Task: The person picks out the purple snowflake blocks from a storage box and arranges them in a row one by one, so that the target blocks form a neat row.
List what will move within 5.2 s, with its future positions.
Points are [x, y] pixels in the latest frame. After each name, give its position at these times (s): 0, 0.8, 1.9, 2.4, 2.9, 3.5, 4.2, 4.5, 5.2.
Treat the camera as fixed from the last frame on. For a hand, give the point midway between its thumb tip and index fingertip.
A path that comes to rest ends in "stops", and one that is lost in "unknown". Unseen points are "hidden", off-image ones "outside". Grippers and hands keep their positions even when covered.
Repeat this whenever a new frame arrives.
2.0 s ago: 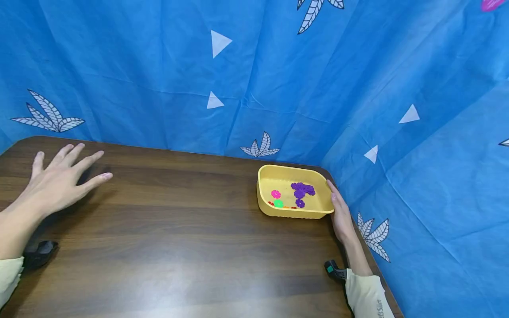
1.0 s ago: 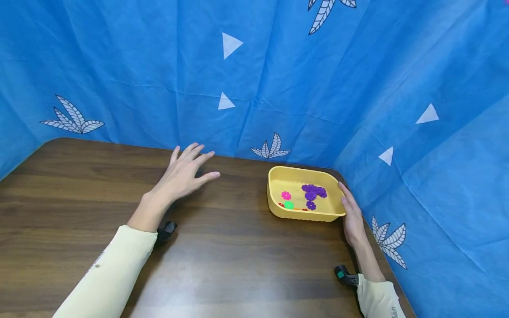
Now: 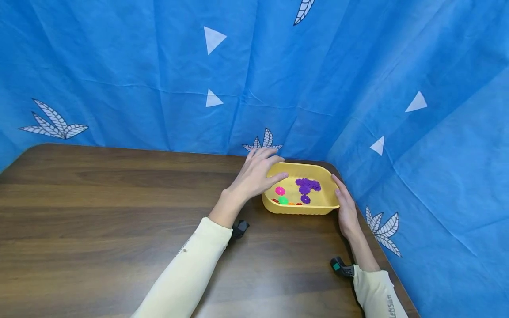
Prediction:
purple snowflake block: [305, 199] [305, 199] [304, 201] [304, 196] [293, 187] [255, 167] [246, 184] stops
left hand: [285, 168] [310, 191] [303, 201] [304, 193] [295, 182] [254, 162] [244, 181] [247, 169] [285, 165]

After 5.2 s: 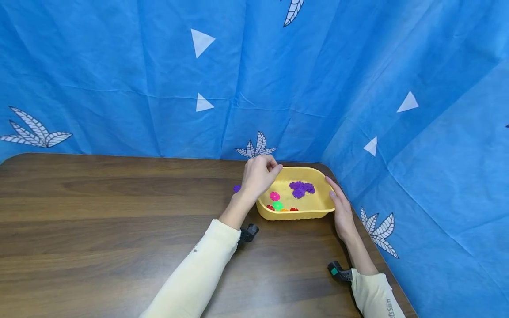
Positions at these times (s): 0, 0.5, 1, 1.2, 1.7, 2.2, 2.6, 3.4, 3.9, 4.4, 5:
purple snowflake block: hidden hidden hidden hidden hidden hidden [282, 180] [227, 184] [226, 189] stops
left hand: [279, 168] [316, 182] [304, 201] [300, 200] [296, 199] [299, 192] [284, 174] [227, 180] [222, 187] [223, 183] [241, 170]

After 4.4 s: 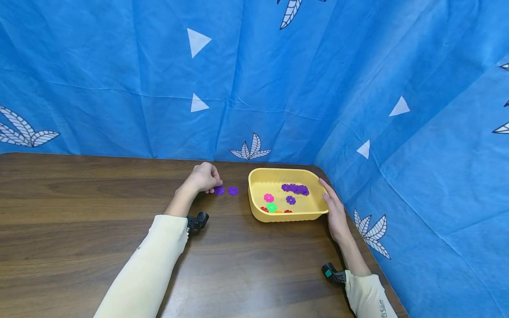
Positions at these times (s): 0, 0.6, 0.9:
left hand: [217, 185] [236, 172] [250, 171]

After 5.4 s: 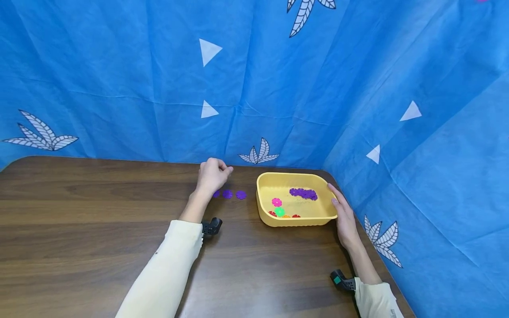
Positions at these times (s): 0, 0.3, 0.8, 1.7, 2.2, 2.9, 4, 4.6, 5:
purple snowflake block: hidden hidden hidden hidden hidden [298, 200] [223, 179] [201, 192] [201, 193]
left hand: [230, 172] [252, 173] [286, 178] [297, 208] [294, 206] [300, 198] [221, 178] [194, 192] [195, 190]

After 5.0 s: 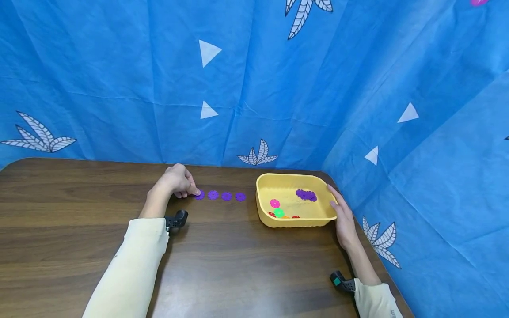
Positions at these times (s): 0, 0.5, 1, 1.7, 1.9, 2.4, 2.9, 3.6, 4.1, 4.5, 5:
purple snowflake block: hidden hidden hidden hidden hidden hidden hidden hidden [289, 185] [269, 179] [225, 171]
left hand: [194, 192] [197, 171] [243, 169] [304, 192] [312, 204] [303, 209] [298, 205] [298, 203] [291, 185] [269, 176] [225, 166]

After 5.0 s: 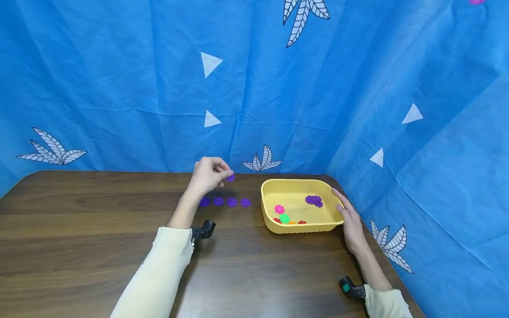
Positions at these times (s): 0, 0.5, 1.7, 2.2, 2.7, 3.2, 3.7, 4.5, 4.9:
purple snowflake block: [230, 178] [203, 184] [192, 202] stops
left hand: [230, 173] [199, 181] [188, 190] [209, 184] [242, 178] [294, 184] [318, 205] [306, 213] [305, 216]

